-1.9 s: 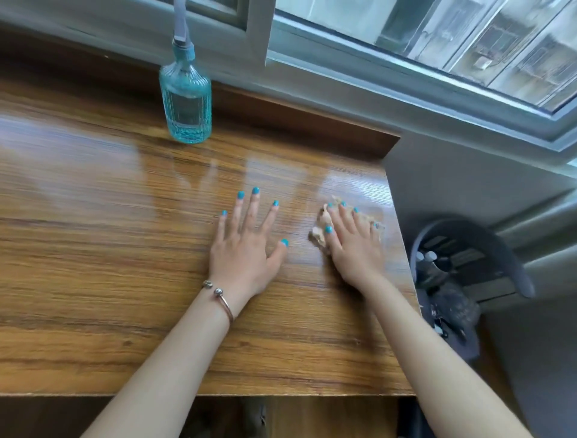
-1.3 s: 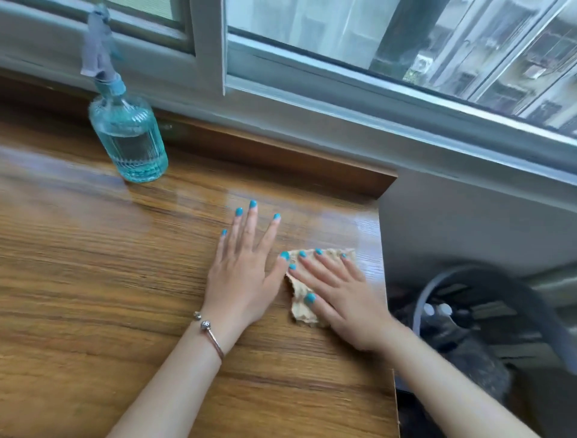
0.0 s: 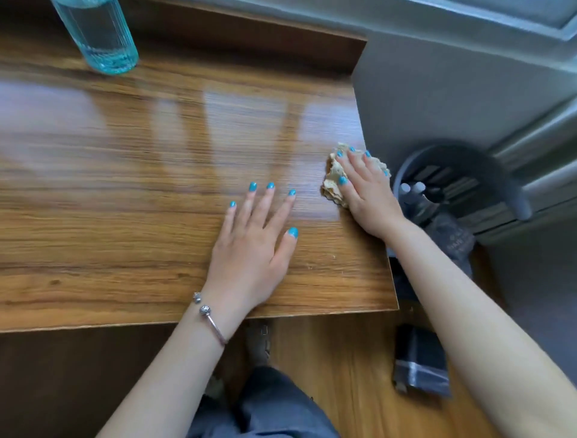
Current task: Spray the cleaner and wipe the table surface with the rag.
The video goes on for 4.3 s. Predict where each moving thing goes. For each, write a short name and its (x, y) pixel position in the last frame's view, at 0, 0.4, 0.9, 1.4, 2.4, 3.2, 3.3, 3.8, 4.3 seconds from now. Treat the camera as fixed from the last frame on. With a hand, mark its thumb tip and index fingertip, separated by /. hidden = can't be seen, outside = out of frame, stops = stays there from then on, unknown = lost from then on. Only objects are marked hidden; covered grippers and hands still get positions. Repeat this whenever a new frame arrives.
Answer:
beige rag: (352, 176) (349, 261) (321, 260) (201, 261) (13, 277) (63, 272) (52, 273) outside outside
left hand: (291, 229)/(291, 186) (214, 289)/(205, 236) (141, 278)/(127, 232) (38, 266)/(21, 210) outside outside outside outside outside
right hand: (344, 178)/(341, 155) (332, 258)/(348, 228) (297, 257)/(320, 226) (173, 263)/(195, 223) outside/(21, 235) (17, 256)/(79, 217) (9, 262)/(73, 219) outside/(28, 235) outside

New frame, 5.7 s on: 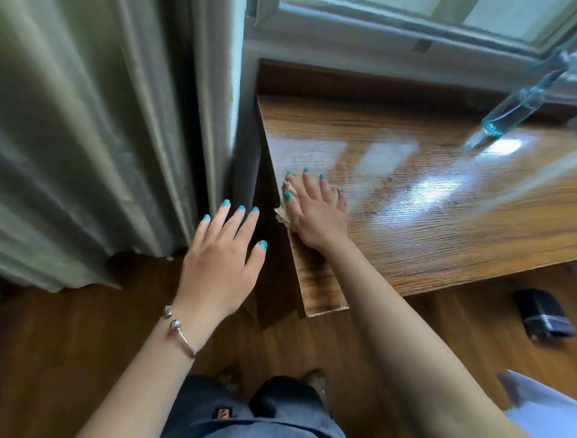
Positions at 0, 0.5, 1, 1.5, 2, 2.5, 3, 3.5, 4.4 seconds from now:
beige rag: (307, 204) (316, 192) (409, 188) (442, 186) (481, 181) (494, 175) (516, 173) (552, 174) outside
left hand: (260, 239)/(254, 204) (293, 209)/(283, 179) (374, 196)/(359, 168) (400, 188)/(379, 172) (456, 170)/(438, 153) (490, 176)/(469, 159) (512, 168)/(492, 156) (565, 165)/(552, 160) outside/(566, 155)
right hand: (292, 195)/(293, 172) (300, 190)/(301, 165) (391, 187)/(394, 168) (425, 186)/(430, 169) (470, 180)/(469, 167) (483, 179)/(478, 162) (505, 175)/(503, 160) (542, 179)/(538, 164) outside

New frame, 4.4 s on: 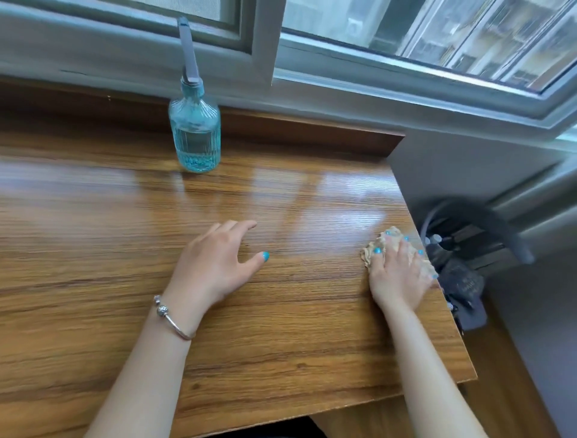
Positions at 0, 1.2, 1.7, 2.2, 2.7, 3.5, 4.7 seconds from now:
beige rag: (397, 257) (274, 203) (182, 202) (129, 191) (90, 194) outside outside
left hand: (266, 249)/(256, 215) (177, 221)/(161, 191) outside outside outside outside outside
right hand: (378, 254)/(391, 235) (255, 212)/(258, 186) (160, 201)/(183, 182) (102, 194)/(126, 170) (60, 191)/(91, 170) outside outside

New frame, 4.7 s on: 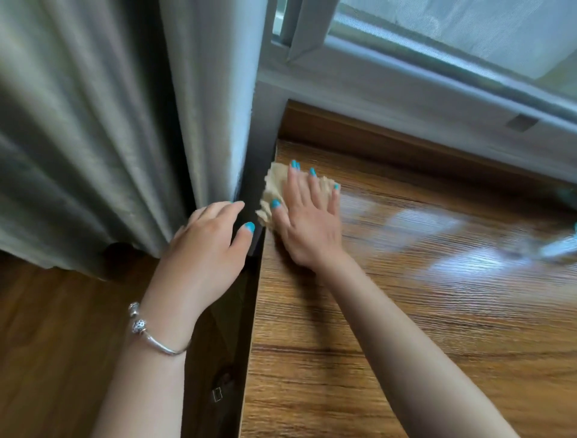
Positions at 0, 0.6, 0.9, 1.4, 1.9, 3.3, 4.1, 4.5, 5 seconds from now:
beige rag: (293, 196) (304, 168) (410, 196) (490, 215) (524, 230) outside (573, 253) outside outside
left hand: (247, 218)/(243, 190) (301, 207)/(279, 169) (348, 217)/(333, 168) (453, 251)/(436, 213) (527, 235)/(495, 216) outside outside outside outside
right hand: (279, 201)/(293, 168) (294, 175)/(289, 149) (397, 197)/(404, 175) (488, 214)/(492, 195) (531, 230)/(535, 211) outside outside outside outside

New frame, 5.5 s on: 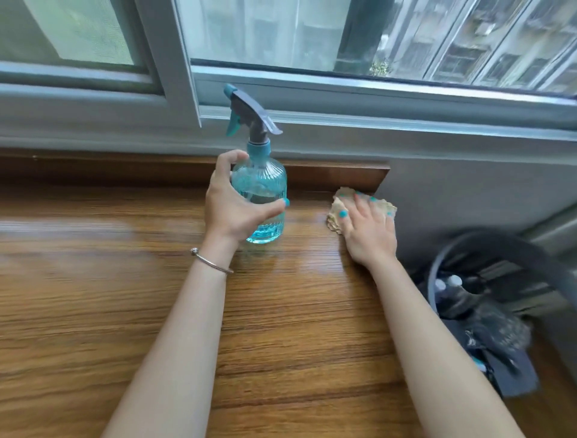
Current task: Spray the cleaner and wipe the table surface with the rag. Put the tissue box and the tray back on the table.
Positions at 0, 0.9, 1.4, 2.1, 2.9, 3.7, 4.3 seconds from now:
beige rag: (361, 212) (341, 247) (341, 212) stops
teal spray bottle: (260, 190) (263, 178) stops
black tissue box: hidden hidden hidden (437, 348) (437, 348) (437, 348) (495, 362)
left hand: (286, 202)/(250, 159) (290, 238)/(242, 207) (353, 252)/(332, 208) outside/(346, 412) outside (430, 373)/(407, 334) (496, 393)/(448, 341)
right hand: (346, 213)/(348, 195) (333, 257)/(318, 236) (349, 234)/(340, 211) outside/(378, 420) outside (465, 368)/(468, 347) (515, 381)/(514, 334)

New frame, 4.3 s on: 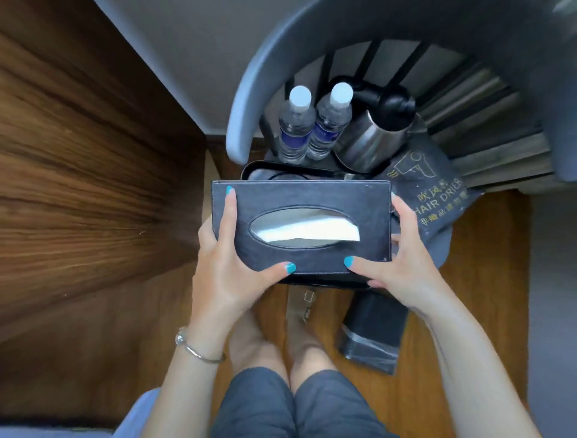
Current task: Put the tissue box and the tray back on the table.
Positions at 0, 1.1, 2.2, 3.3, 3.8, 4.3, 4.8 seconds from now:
black tray with glasses, remote and small items: (307, 279) (307, 279) (307, 279) (307, 279) (313, 230) (308, 242) (297, 312)

